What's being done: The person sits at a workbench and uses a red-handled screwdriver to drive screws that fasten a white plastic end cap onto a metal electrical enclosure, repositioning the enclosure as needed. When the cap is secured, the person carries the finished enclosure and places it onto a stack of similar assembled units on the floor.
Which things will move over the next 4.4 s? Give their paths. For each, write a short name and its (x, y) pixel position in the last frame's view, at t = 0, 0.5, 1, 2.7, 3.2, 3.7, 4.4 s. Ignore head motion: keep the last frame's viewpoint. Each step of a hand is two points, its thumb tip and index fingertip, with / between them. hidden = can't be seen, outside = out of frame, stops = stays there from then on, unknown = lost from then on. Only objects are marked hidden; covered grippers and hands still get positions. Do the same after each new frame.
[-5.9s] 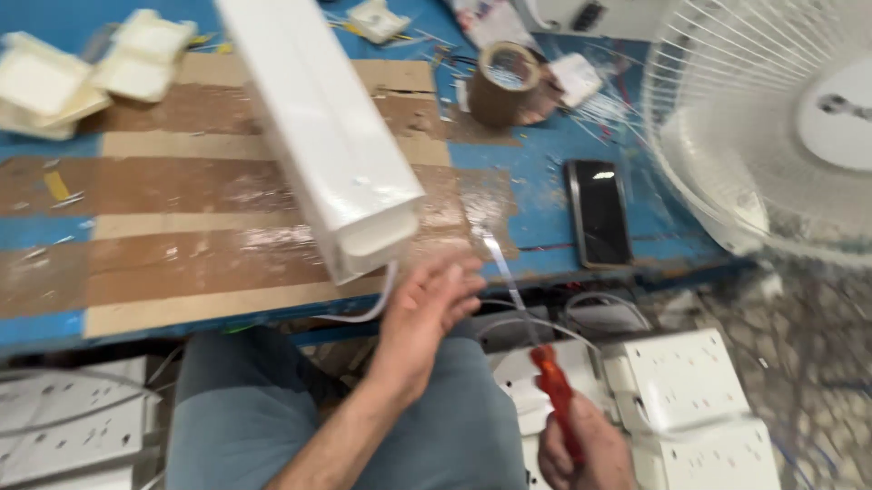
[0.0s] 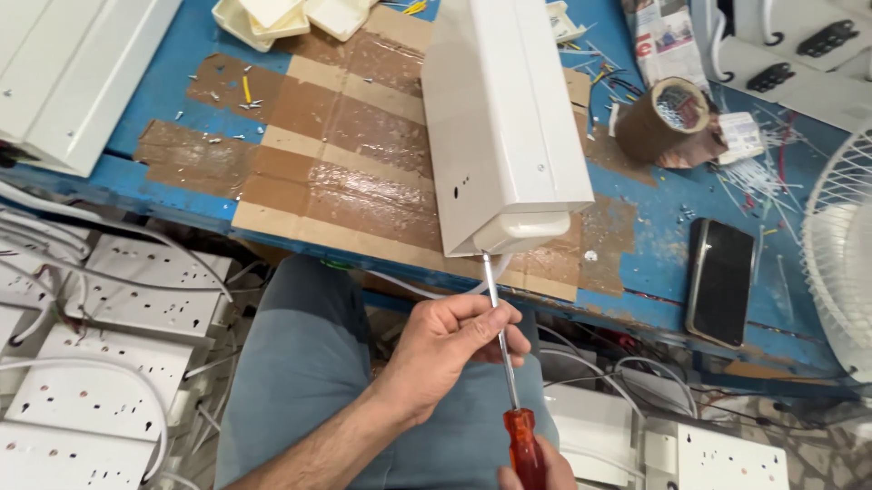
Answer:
red-handled screwdriver: (512, 392) (503, 387) (488, 392) (494, 396) (491, 389) (486, 394) (482, 391)
left hand: (498, 312)/(517, 324) (497, 307)/(517, 320) (492, 308)/(507, 323) (497, 356)/(506, 366) (494, 355)/(500, 367) (489, 358)/(502, 370) (487, 354)/(504, 369)

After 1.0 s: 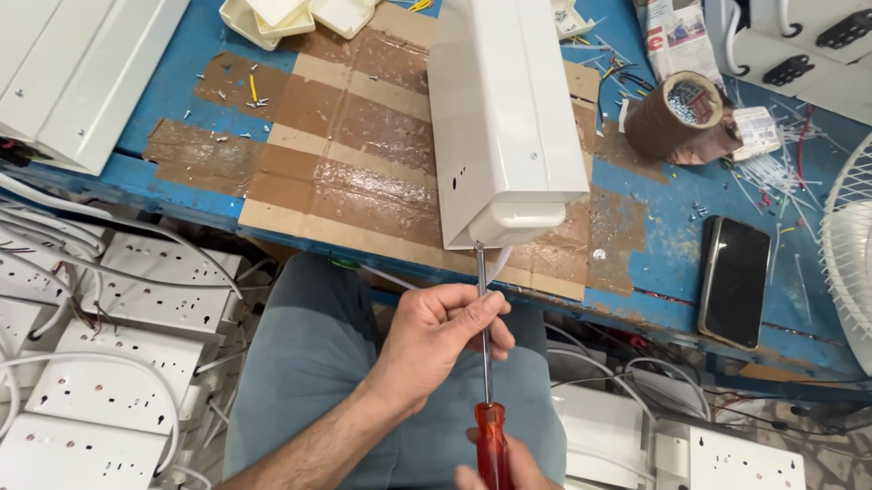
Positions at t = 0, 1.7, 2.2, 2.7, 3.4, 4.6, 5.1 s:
red-handled screwdriver: (488, 385) (491, 389) (488, 382) (486, 388) (482, 385) (495, 401) (558, 385)
left hand: (490, 300)/(505, 315) (495, 349)/(505, 359) (492, 347)/(498, 359) (486, 350)/(500, 363) (484, 347)/(502, 362) (509, 366)/(526, 379) (575, 347)/(595, 365)

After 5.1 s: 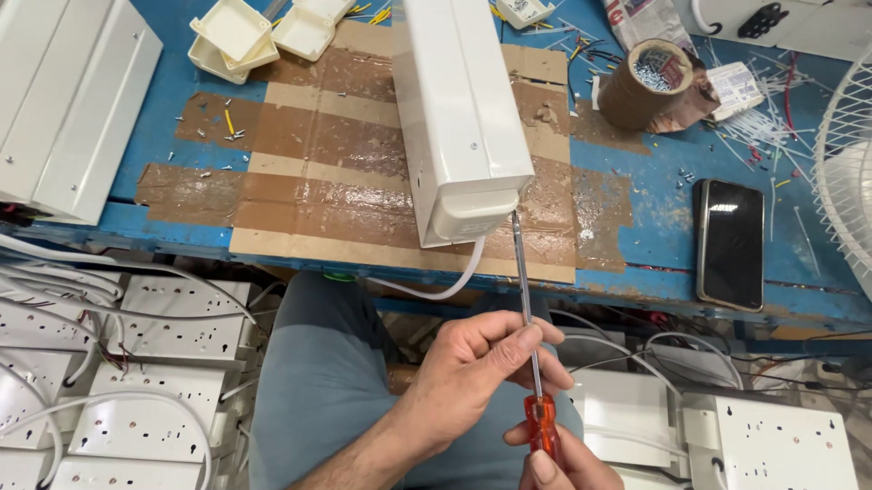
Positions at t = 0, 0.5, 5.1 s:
red-handled screwdriver: (537, 372) (542, 376) (565, 403)
white metal enclosure with end cap: (456, 106) (456, 106) (468, 126)
left hand: (530, 331)/(557, 346) (535, 335)/(561, 351) outside
right hand: (532, 450)/(521, 437) (541, 459)/(536, 429) (583, 457)/(581, 418)

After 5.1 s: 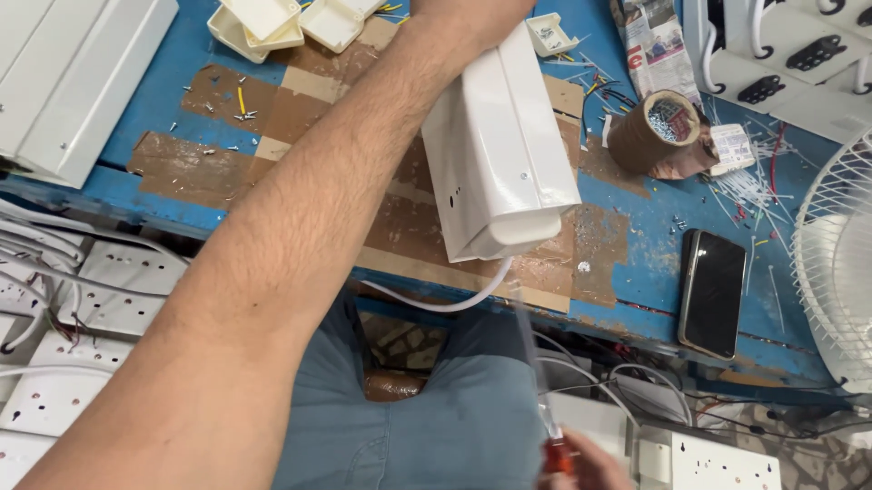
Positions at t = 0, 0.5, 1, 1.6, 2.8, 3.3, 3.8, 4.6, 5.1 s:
red-handled screwdriver: (545, 411) (512, 384) (513, 381) (522, 382) (513, 366) (563, 388) (590, 221) stops
right hand: (558, 464)/(559, 426) (516, 430)/(534, 406) (542, 410)/(506, 403) (521, 417)/(550, 404) (542, 402)/(512, 392) (565, 445)/(575, 412) (564, 269)/(568, 260) (520, 225)/(502, 272) (516, 229)/(499, 281)

